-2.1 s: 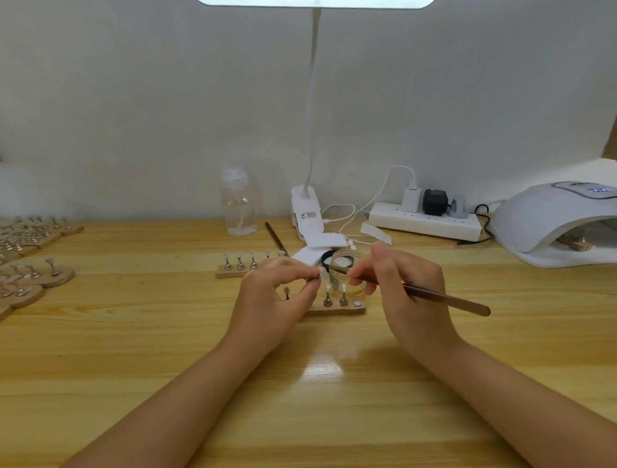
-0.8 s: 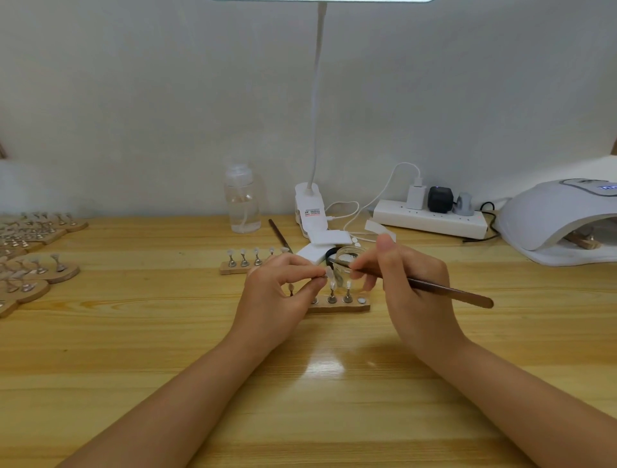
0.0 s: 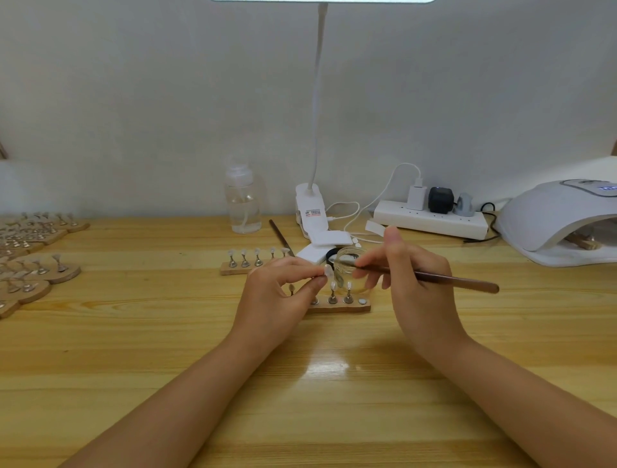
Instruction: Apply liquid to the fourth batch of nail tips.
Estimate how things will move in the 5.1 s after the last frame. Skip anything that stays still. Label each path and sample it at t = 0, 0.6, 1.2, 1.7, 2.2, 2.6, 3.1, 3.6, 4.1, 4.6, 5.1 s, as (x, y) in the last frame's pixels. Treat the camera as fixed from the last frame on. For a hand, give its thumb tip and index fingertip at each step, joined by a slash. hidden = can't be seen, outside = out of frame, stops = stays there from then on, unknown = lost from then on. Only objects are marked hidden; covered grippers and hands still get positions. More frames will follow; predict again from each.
brown-handled nail brush: (418, 276) (413, 277) (421, 277) (411, 285) (408, 292) (402, 291) (407, 277) (404, 286) (405, 283) (407, 283) (413, 280)
right hand: (389, 224)/(353, 264) (377, 229)/(348, 272) (381, 238)/(356, 282) (368, 246)/(352, 263) (359, 249)/(345, 285) (348, 252)/(340, 279) (362, 249)/(350, 259) (357, 252)/(338, 266) (362, 244)/(339, 265) (365, 244)/(342, 266) (370, 241)/(344, 268)

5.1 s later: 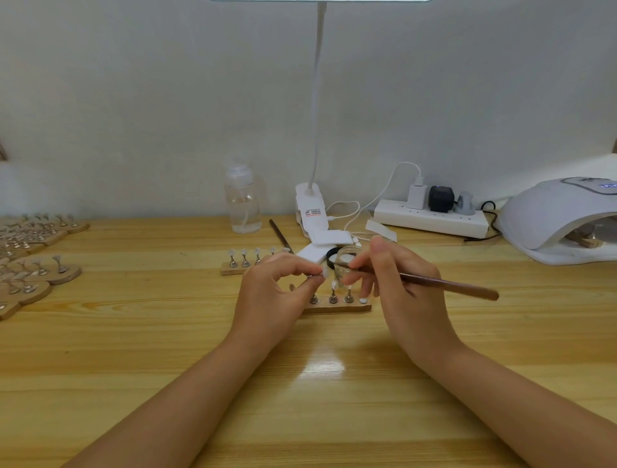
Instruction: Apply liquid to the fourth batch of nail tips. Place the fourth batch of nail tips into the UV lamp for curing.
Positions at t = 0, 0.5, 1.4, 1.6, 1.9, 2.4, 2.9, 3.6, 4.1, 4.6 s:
brown-handled nail brush: (415, 279) (416, 277) (382, 294) (384, 299) (404, 292) (408, 303) (404, 300) (467, 239) stops
wooden nail tip holder strip: (327, 306) (327, 306) (327, 306) (327, 306) (327, 306) (327, 306) (328, 305) (392, 278) (596, 231) (595, 245)
wooden nail tip holder strip: (584, 240) (584, 240) (584, 240) (584, 240) (584, 240) (584, 240) (584, 240) (584, 240) (606, 241) outside
nail tip on metal peg: (319, 273) (320, 273) (327, 271) (333, 275) (354, 272) (365, 293) (366, 294) (445, 263) outside outside
left hand: (324, 279)/(328, 270) (324, 276)/(329, 270) (337, 279)/(339, 256) (342, 285)/(345, 261) (347, 293)/(336, 250) (333, 306)/(323, 256) (334, 308)/(327, 262) (398, 283)/(391, 228) (604, 225)/(562, 191) (600, 248)/(580, 214)
right hand: (371, 240)/(345, 268) (379, 239)/(346, 275) (324, 290)/(339, 253) (326, 288)/(340, 257) (346, 278)/(359, 254) (358, 294)/(363, 274) (392, 274)/(373, 255) (440, 264)/(433, 266) (614, 243)/(607, 228) (607, 238)/(615, 239)

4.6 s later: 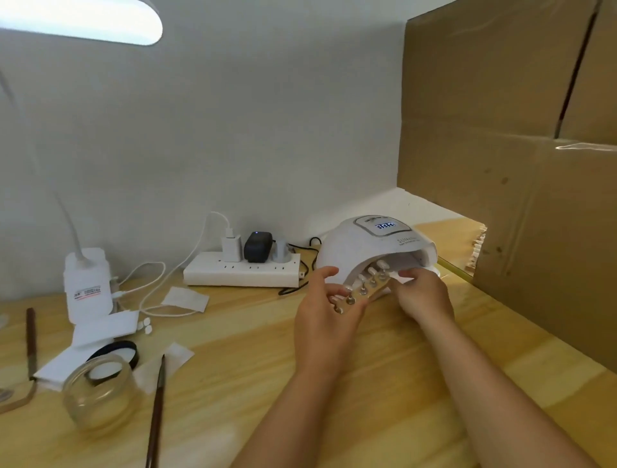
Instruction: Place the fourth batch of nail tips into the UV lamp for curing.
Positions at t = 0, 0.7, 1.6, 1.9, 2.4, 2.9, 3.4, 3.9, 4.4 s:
wooden nail tip holder strip: (362, 298) (368, 296) (370, 298) (367, 298) (366, 298) (372, 305) (390, 316) (423, 284) (393, 269)
wooden nail tip holder strip: (397, 277) (458, 287) (452, 265) (455, 262) (465, 252) stops
nail tip on metal peg: (383, 271) (386, 274) (388, 276) (384, 274) (384, 276) (395, 286) (420, 305) (450, 282) hidden
left hand: (370, 297)/(347, 270) (372, 298)/(353, 275) (373, 299)/(353, 274) (371, 298)/(349, 271) (372, 297)/(348, 272) (376, 305)/(352, 274) (390, 320)/(371, 283) (364, 302)/(345, 258) (356, 302)/(341, 259)
right hand: (387, 274)/(396, 271) (469, 304)/(483, 312) (446, 263)/(459, 276) (441, 260)/(455, 282) (454, 260)/(459, 245) (392, 311)/(387, 290) (417, 322)/(409, 306) (442, 294)/(442, 284) (401, 265)/(402, 266)

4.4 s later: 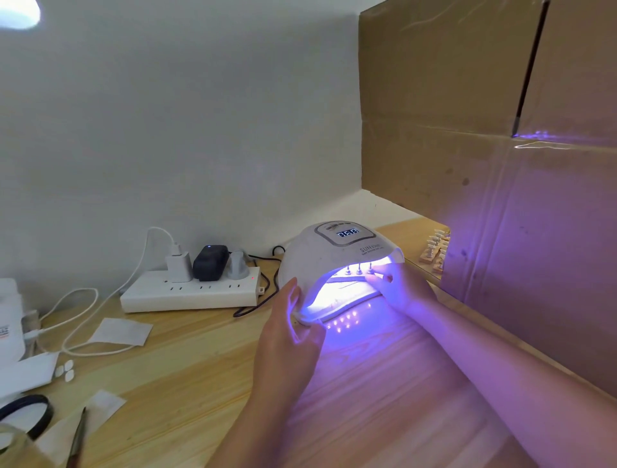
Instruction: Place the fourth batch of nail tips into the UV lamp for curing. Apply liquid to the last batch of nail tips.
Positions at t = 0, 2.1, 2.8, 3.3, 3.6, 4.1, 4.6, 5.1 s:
brown-handled nail brush: (75, 449) (75, 449) outside (100, 431) (108, 274) (141, 332) (55, 359) (65, 355)
wooden nail tip holder strip: (359, 278) (342, 288) stops
left hand: (316, 321)/(299, 273) (209, 381)/(225, 336) outside outside outside outside outside outside
right hand: (366, 272)/(369, 273) (116, 193)/(44, 197) outside (13, 423)/(5, 437) (10, 342)/outside (49, 328)/(36, 379) outside outside

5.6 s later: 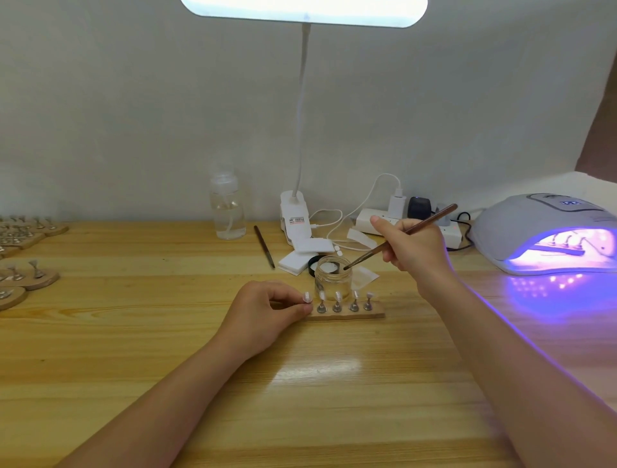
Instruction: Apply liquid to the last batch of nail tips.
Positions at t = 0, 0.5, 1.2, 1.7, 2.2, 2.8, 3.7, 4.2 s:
brown-handled nail brush: (400, 236) (420, 219) (387, 321) (386, 320) (388, 322) (390, 313) (378, 318) (377, 319)
right hand: (372, 213)/(385, 242) (399, 181)/(391, 212) (356, 279)/(333, 310) (358, 278)/(329, 306) (358, 279)/(330, 315) (357, 267)/(332, 306) (349, 280)/(326, 313) (347, 279)/(324, 314)

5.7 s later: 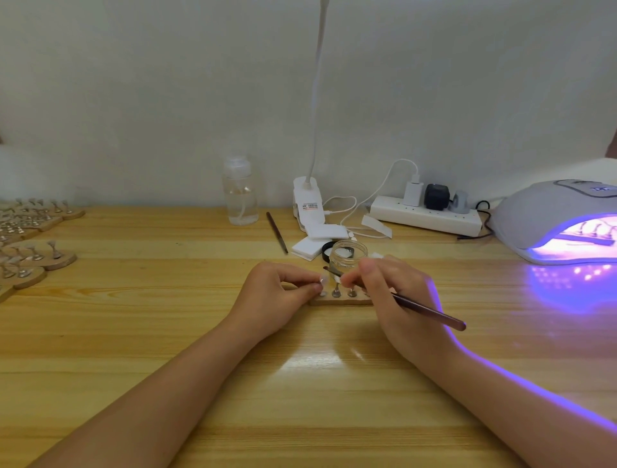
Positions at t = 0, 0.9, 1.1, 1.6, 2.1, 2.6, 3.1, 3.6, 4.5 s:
brown-handled nail brush: (395, 298) (401, 295) (387, 296) (402, 296) (407, 296) (402, 294) (406, 297) (410, 299) (396, 296)

